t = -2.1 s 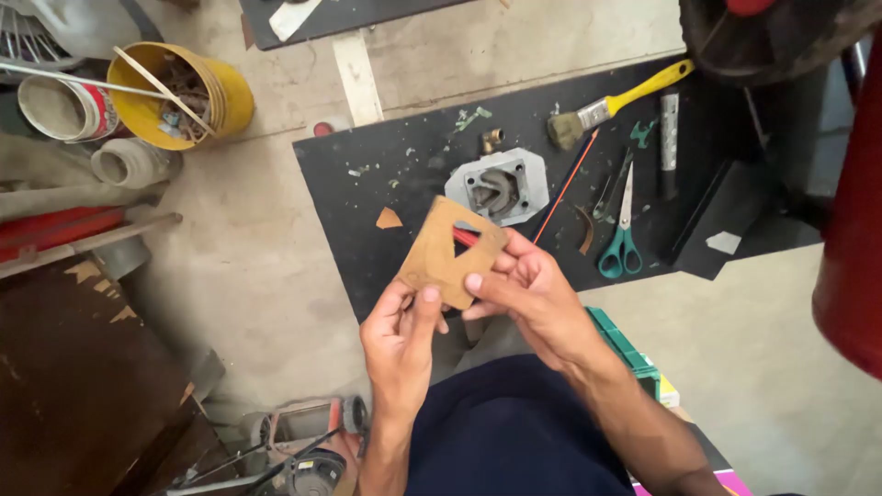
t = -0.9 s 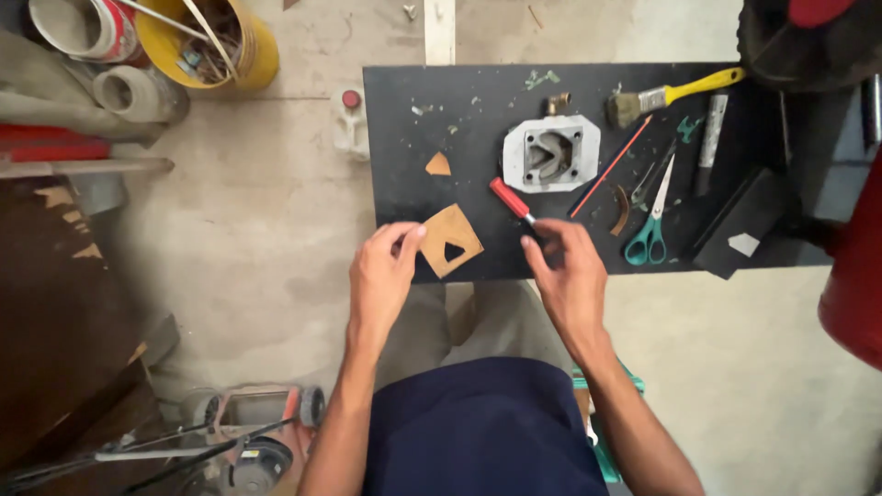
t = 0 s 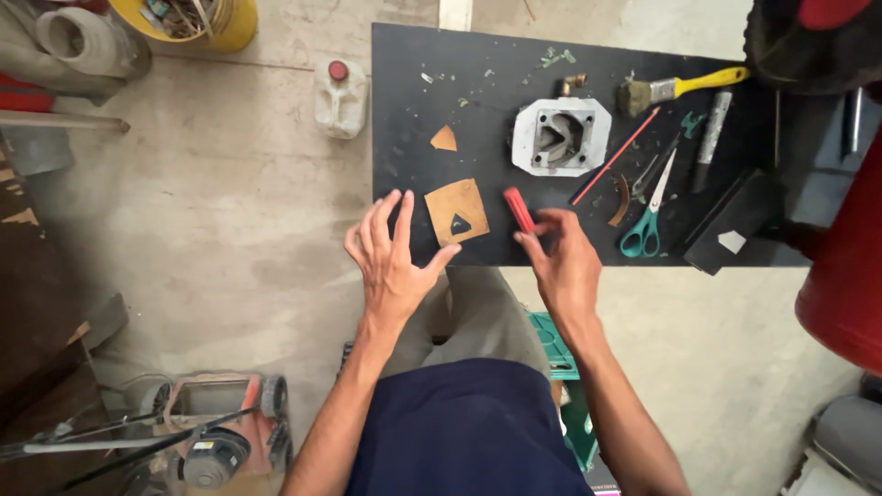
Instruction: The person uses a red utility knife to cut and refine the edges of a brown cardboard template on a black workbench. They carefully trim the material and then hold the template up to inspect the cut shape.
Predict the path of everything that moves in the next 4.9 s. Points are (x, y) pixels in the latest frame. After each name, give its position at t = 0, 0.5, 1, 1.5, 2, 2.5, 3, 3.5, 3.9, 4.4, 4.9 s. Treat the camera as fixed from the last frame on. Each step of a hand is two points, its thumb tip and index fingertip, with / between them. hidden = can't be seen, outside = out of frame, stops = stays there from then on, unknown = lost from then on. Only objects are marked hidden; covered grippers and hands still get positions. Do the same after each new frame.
brown cardboard template with cutout: (456, 212) (464, 212) (533, 245) (593, 222) (688, 219) (694, 209) (477, 196) (466, 199) (459, 202) (453, 198) (468, 183)
red utility knife: (522, 215) (528, 191) (528, 191) (528, 191) (528, 191) (528, 191) (528, 191) (543, 194) (530, 209) (508, 217) (523, 208)
left hand: (458, 245)/(411, 194) (481, 245)/(428, 202) (516, 250)/(499, 228) (569, 242)/(564, 243) (654, 266)/(630, 278) (662, 279)/(641, 270) (460, 227)/(454, 227) (437, 229)/(429, 223) (445, 229)/(434, 199) (441, 224)/(429, 193) (446, 205)/(448, 170)
right hand: (516, 236)/(539, 214) (525, 226)/(533, 211) (542, 240)/(549, 250) (625, 203)/(606, 206) (721, 245)/(695, 229) (728, 229)/(711, 214) (568, 222)/(585, 202) (543, 225)/(542, 207) (494, 208)/(499, 205) (474, 211)/(483, 203) (490, 199)/(488, 189)

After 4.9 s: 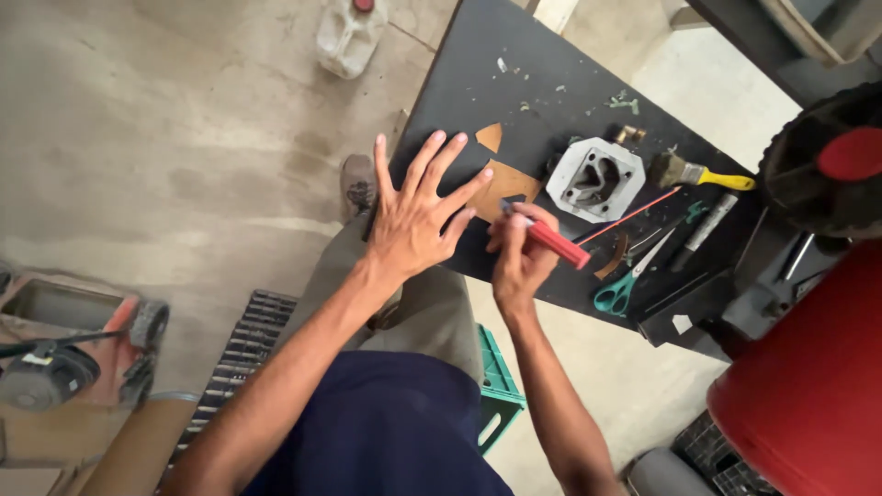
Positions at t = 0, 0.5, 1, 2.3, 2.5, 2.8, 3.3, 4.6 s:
red utility knife: (550, 238) (534, 232) (535, 231) (521, 236) (521, 238) (519, 238) (522, 224) (524, 233)
right hand: (518, 216)/(517, 204) (502, 209)/(507, 210) (504, 207)/(509, 207) (496, 211)/(499, 207) (496, 211)/(499, 207) (494, 213)/(498, 208) (489, 212)/(495, 203) (496, 205)/(502, 201)

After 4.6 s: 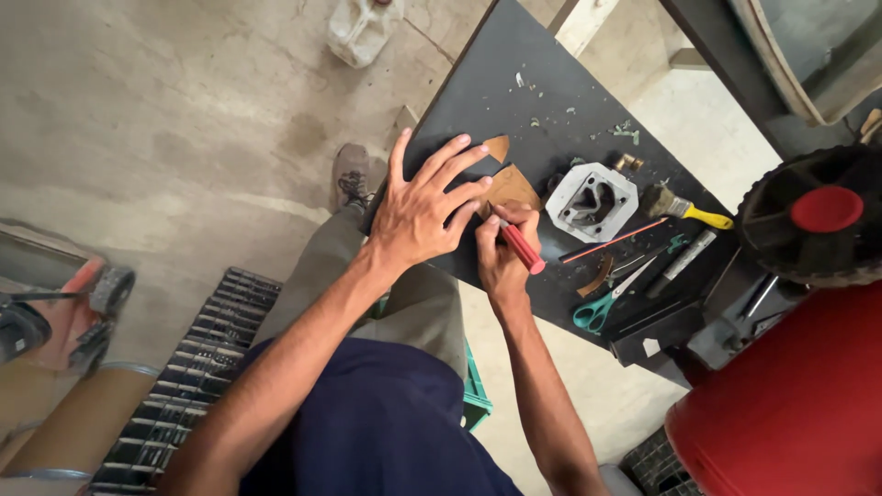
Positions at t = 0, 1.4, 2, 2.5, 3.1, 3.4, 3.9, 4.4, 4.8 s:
brown cardboard template with cutout: (507, 193) (517, 205) (519, 205) (519, 206) (519, 206) (519, 206) (519, 206) (518, 209) (491, 205)
red utility knife: (518, 244) (549, 302) (543, 297) (543, 289) (535, 289) stops
left hand: (476, 200)/(489, 184) (492, 203)/(504, 189) (492, 204)/(506, 188) (489, 205)/(507, 190) (487, 203)/(504, 189) (487, 204)/(507, 185) (490, 206)/(507, 181) (516, 213)/(516, 201) (489, 219)/(476, 213)
right hand: (495, 214)/(501, 211) (544, 268)/(554, 263) (536, 265)/(543, 258) stops

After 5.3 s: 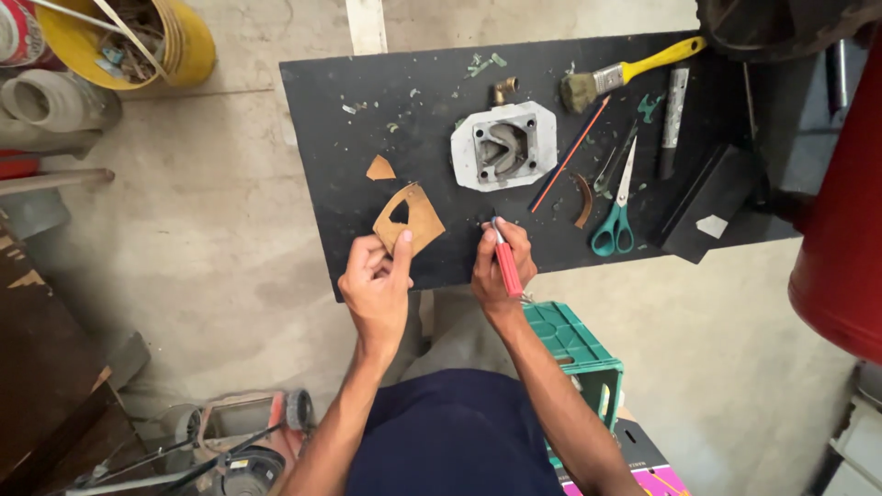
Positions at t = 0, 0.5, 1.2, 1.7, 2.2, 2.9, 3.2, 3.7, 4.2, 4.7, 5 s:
brown cardboard template with cutout: (409, 222) (421, 258) (488, 270) (488, 273) (477, 265) (473, 265) (471, 264) (479, 270) (498, 282) (409, 227) (396, 225)
red utility knife: (506, 262) (562, 298) (619, 297) (613, 295) (606, 304) (601, 304) (599, 300) (598, 302) (586, 290) (577, 287) (492, 263)
left hand: (405, 236)/(395, 250) (424, 275)/(399, 312) (458, 308)/(466, 298) (453, 304)/(449, 315) (432, 282)/(438, 291) (430, 280)/(431, 294) (475, 297)/(465, 296) (471, 286)/(470, 286) (483, 297)/(478, 285) (389, 239)/(383, 219) (374, 229)/(356, 204)
right hand: (494, 232)/(498, 225) (527, 266)/(543, 259) (560, 284)/(582, 270) (551, 283)/(576, 273) (538, 300)/(570, 278) (528, 299)/(564, 279) (528, 291)/(564, 273) (523, 291)/(566, 276) (515, 275)/(549, 269) (550, 271)/(526, 237) (453, 254)/(456, 243)

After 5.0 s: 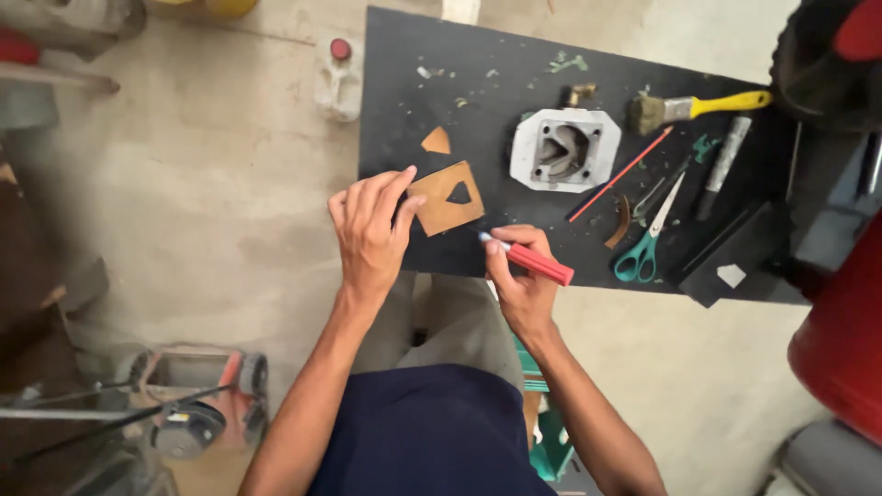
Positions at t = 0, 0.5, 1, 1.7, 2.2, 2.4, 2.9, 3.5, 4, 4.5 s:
red utility knife: (531, 259) (496, 225) (490, 223) (490, 227) (491, 233) (491, 233) (490, 237) (487, 243) (484, 247) (483, 240)
left hand: (425, 196)/(414, 167) (429, 234)/(416, 194) (420, 226)/(415, 195) (417, 225)/(413, 195) stops
right hand: (494, 241)/(498, 231) (459, 220)/(461, 214) (457, 215)/(464, 213) (454, 216)/(465, 215) (456, 221)/(466, 219) (455, 221)/(464, 220) (455, 222)/(464, 220) stops

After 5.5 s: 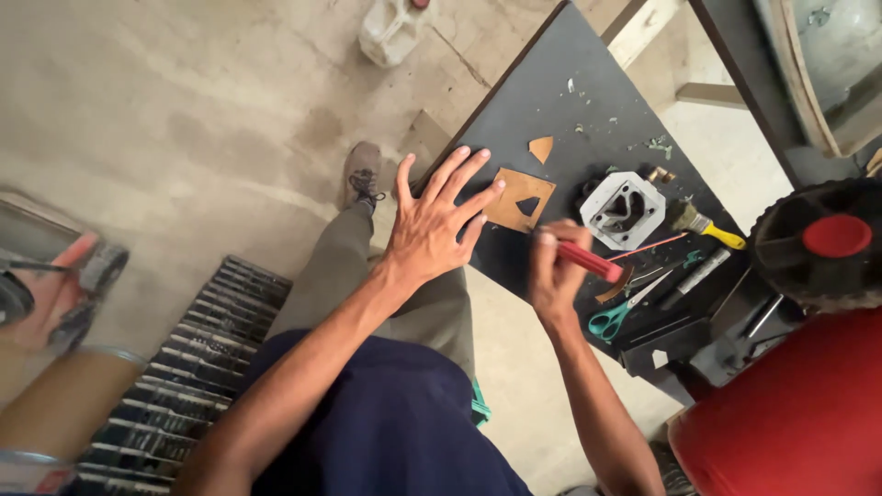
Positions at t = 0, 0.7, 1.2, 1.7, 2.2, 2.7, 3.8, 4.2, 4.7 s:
red utility knife: (582, 258) (546, 246) (536, 232) (537, 233) (530, 236) (529, 239) (528, 245) (526, 245) (509, 258)
left hand: (480, 215)/(504, 185) (496, 225)/(501, 180) (488, 219)/(502, 179) (488, 221)/(502, 179) (486, 228)/(499, 179) (486, 226)/(498, 179) (481, 229)/(497, 179) (480, 234)/(500, 182) (492, 184)/(449, 139)
right hand: (547, 235)/(545, 233) (516, 220)/(524, 213) (506, 211)/(512, 208) (505, 212)/(512, 207) (501, 212)/(508, 208) (505, 215)/(510, 211) (503, 221)/(507, 219) (499, 222)/(507, 219) (493, 233)/(499, 228)

